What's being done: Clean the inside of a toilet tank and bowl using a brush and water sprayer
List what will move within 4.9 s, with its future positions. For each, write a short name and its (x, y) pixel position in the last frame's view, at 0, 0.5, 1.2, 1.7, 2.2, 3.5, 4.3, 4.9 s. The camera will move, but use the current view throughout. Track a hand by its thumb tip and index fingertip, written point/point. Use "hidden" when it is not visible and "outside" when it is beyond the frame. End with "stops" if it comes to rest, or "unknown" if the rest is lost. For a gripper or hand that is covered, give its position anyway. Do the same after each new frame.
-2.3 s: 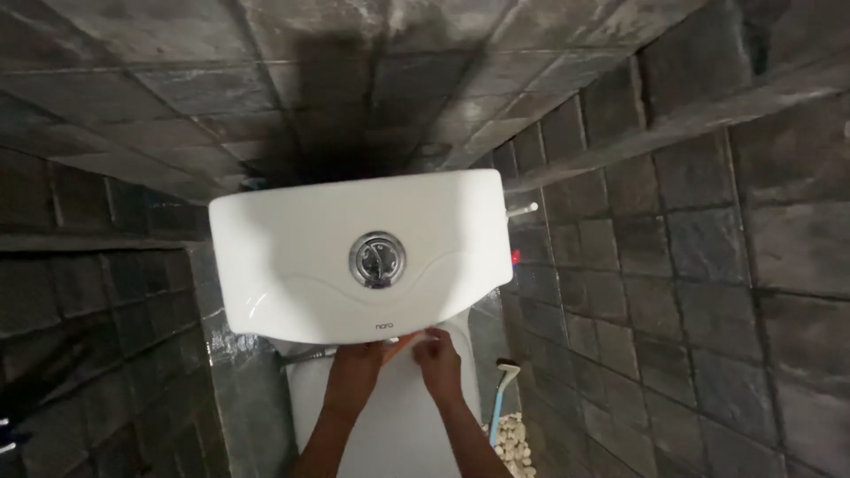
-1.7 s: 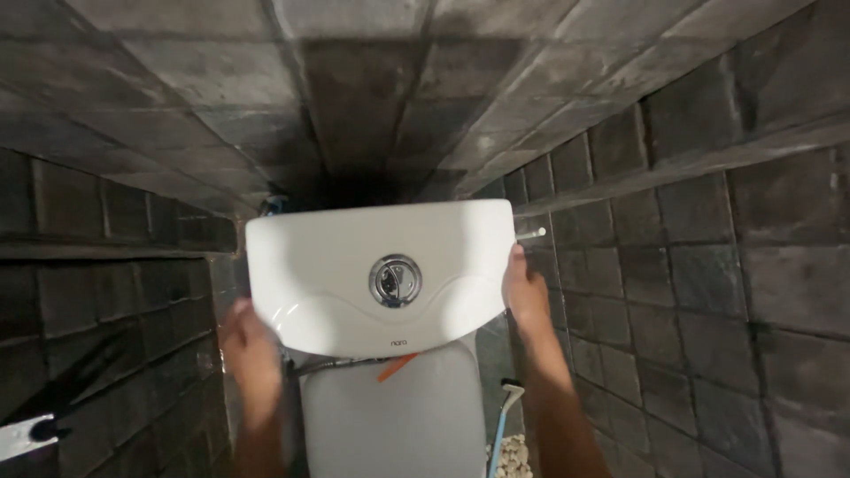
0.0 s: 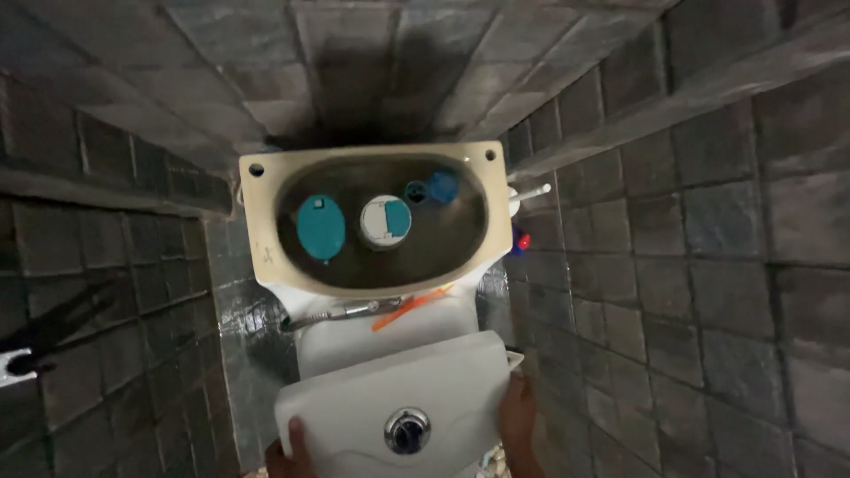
chrome handheld bidet sprayer: (361, 309) (361, 309) (361, 309) (361, 309) (361, 309) (302, 336) (173, 346) (176, 312)
left hand: (292, 411)/(298, 438) (300, 403)/(301, 423) (308, 407)/(310, 413) (277, 413)/(285, 420) (325, 349)/(314, 320) (289, 373)/(284, 358) (138, 407)/(247, 359) (148, 359)/(223, 350)
right hand: (520, 374)/(507, 378) (507, 366)/(504, 355) (462, 330)/(460, 306) (393, 260)/(409, 214) (399, 258)/(417, 238) (402, 239)/(403, 222) (409, 273)/(404, 222) (403, 262)/(411, 256)

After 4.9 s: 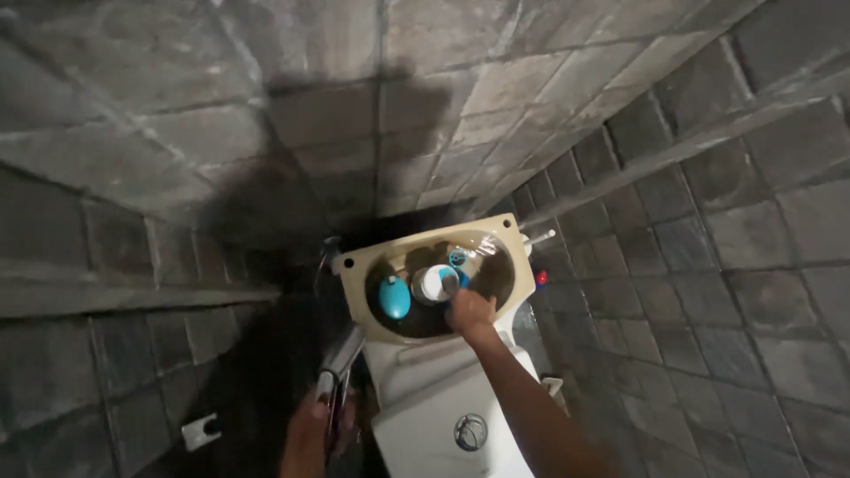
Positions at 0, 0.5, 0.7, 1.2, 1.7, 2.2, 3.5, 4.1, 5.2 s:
orange toothbrush: (449, 346) (449, 346) (449, 346) (449, 346) (449, 346) (449, 346) hidden (468, 302) (456, 302)
chrome handheld bidet sprayer: (337, 366) (353, 324) (347, 325) (346, 301) (384, 279) (390, 264) (323, 336) (362, 337) (361, 341)
left hand: (318, 402)/(351, 393) (332, 352)/(344, 374) (319, 353)/(333, 367) (323, 321)/(329, 342) (378, 278)/(354, 302) (380, 271)/(379, 296) (295, 385)/(305, 387) (337, 374)/(351, 391) (333, 368)/(350, 377)
right hand: (453, 311)/(457, 305) (456, 319)/(450, 288) (448, 322)/(449, 286) outside outside outside (444, 337)/(444, 333) (466, 360)/(463, 364) (464, 338)/(467, 344)

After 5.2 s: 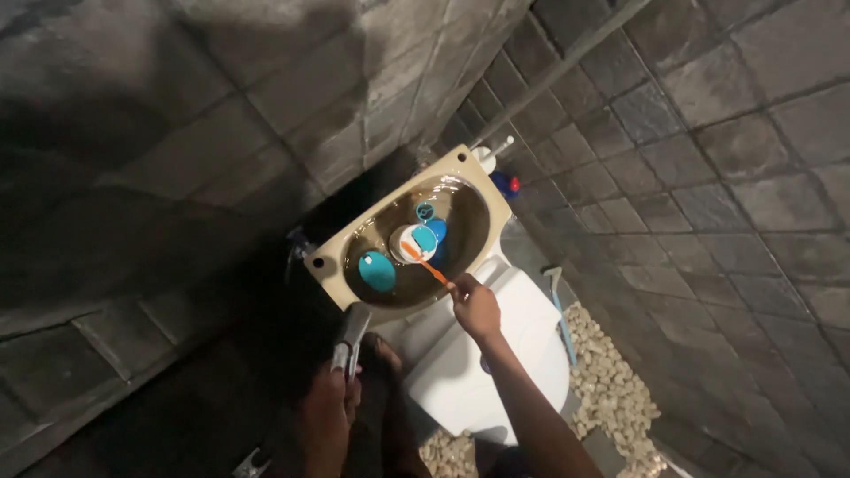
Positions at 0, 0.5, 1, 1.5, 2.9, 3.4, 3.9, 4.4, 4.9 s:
orange toothbrush: (428, 266) (444, 266) (443, 263) (436, 274) (427, 259) (428, 266) (425, 264) (402, 232) (469, 270)
chrome handheld bidet sprayer: (349, 341) (351, 336) (348, 336) (336, 337) (359, 328) (364, 329) (368, 323) (354, 327) (369, 324)
left hand: (335, 370)/(355, 369) (339, 365)/(362, 365) (336, 367)/(360, 368) (324, 367)/(348, 362) (346, 354)/(369, 356) (350, 355)/(371, 357) (353, 353)/(377, 352) (343, 357)/(365, 355) (356, 352)/(378, 356)
right hand: (450, 285)/(455, 289) (463, 285)/(463, 289) (469, 284)/(467, 290) (460, 300)/(455, 303) (448, 281)/(449, 285) (449, 289)/(446, 287) (443, 298)/(439, 301) (425, 265)/(425, 261) (479, 300)/(476, 280)

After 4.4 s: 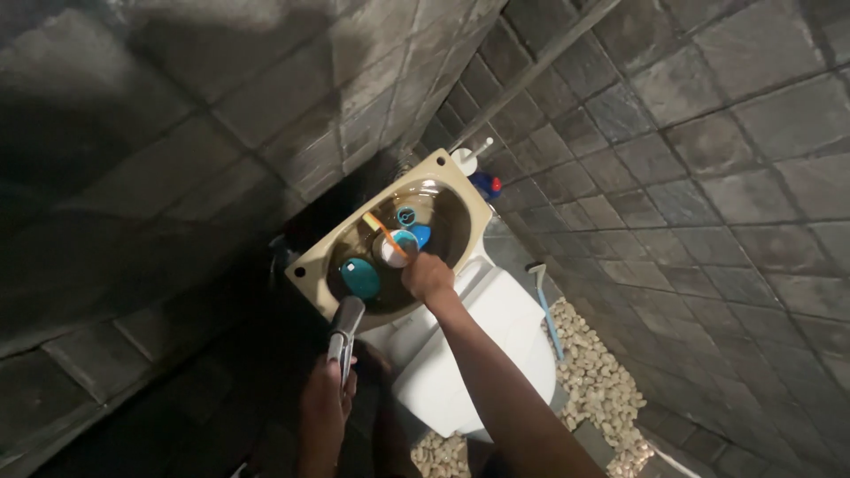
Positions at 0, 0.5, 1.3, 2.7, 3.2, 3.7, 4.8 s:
orange toothbrush: (389, 238) (456, 273) (403, 279) (424, 272) (473, 309) (538, 340) (467, 352)
chrome handheld bidet sprayer: (343, 335) (358, 331) (344, 329) (352, 328) (367, 310) (354, 322) (282, 369)
left hand: (332, 365)/(354, 363) (346, 360)/(368, 363) (333, 362)/(354, 365) (340, 357)/(359, 359) (357, 341)/(372, 358) (343, 353)/(352, 378) (272, 389)/(299, 397)
right hand: (413, 270)/(413, 265) (467, 303)/(464, 282) (430, 296)/(419, 284) (450, 300)/(443, 285) (488, 336)/(485, 319) (549, 373)/(546, 359) (498, 368)/(484, 362)

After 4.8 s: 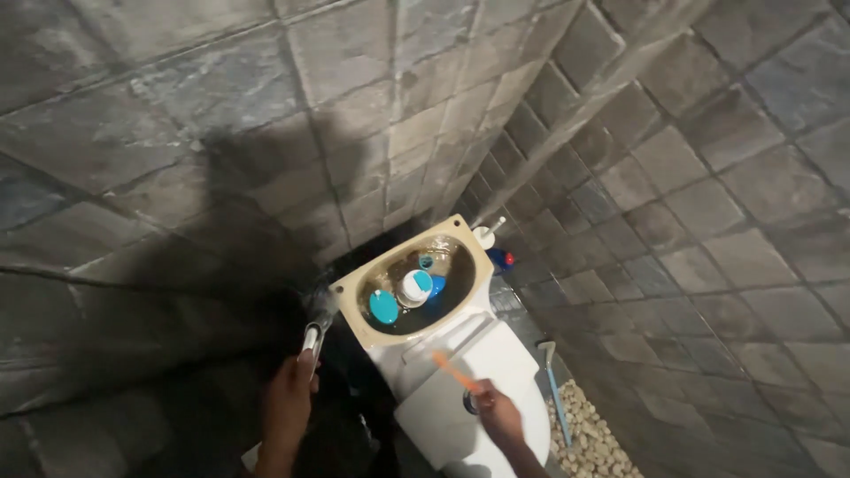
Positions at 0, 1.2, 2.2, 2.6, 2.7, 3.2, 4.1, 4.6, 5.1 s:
orange toothbrush: (458, 374) (410, 263) (358, 288) (350, 293) (342, 305) (357, 291) (466, 257) (483, 287) (483, 298)
chrome handheld bidet sprayer: (312, 343) (315, 337) (297, 356) (295, 358) (294, 357) (325, 344) (400, 305) (420, 318) (418, 354)
left hand: (304, 353)/(319, 371) (308, 348)/(328, 356) (289, 373)/(306, 378) (286, 375)/(307, 380) (287, 375)/(307, 379) (318, 360)/(332, 372) (389, 325)/(402, 335) (407, 334)/(418, 343) (407, 377)/(411, 385)
right hand: (482, 388)/(473, 389) (414, 286)/(416, 285) (382, 297)/(386, 293) (367, 310)/(372, 312) (360, 320)/(373, 326) (382, 295)/(383, 303) (481, 281)/(476, 280) (492, 310)/(491, 317) (495, 318)/(494, 325)

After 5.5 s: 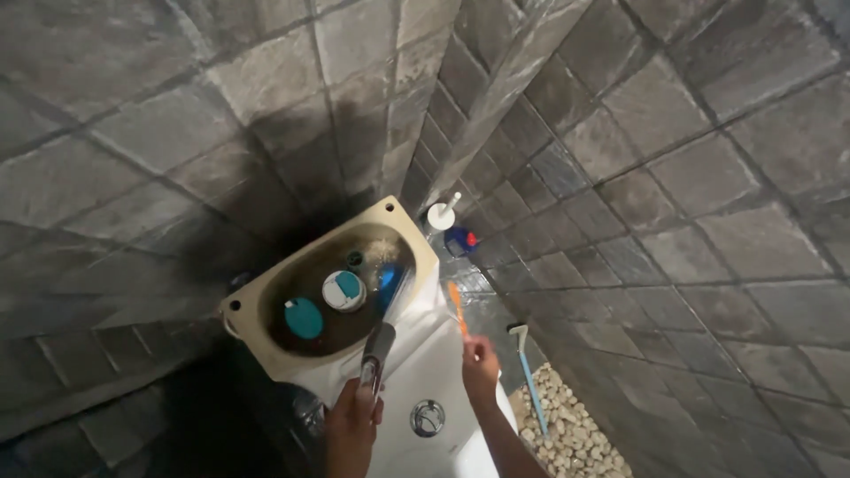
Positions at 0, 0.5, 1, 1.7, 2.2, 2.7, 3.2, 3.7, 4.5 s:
white ceramic toilet tank lid with chrome button: (422, 412) (422, 412) (422, 412) (422, 412) (429, 419) (421, 435) (374, 371) (349, 294) (346, 296)
orange toothbrush: (460, 312) (306, 370) (289, 374) (529, 326) (497, 316) (504, 328) (490, 248) (446, 188) (435, 198)
chrome handheld bidet sprayer: (375, 358) (244, 454) (234, 446) hidden hidden (306, 477) (216, 418) (207, 326) (209, 333)
left hand: (363, 385)/(382, 393) outside outside/(250, 469) unknown
right hand: (470, 340)/(466, 343) (328, 400)/(327, 407) (310, 390)/(318, 398) (509, 346)/(499, 351) (490, 334)/(493, 347) (496, 356)/(486, 366) (473, 270)/(470, 295) (432, 211)/(437, 234) (425, 219)/(432, 241)

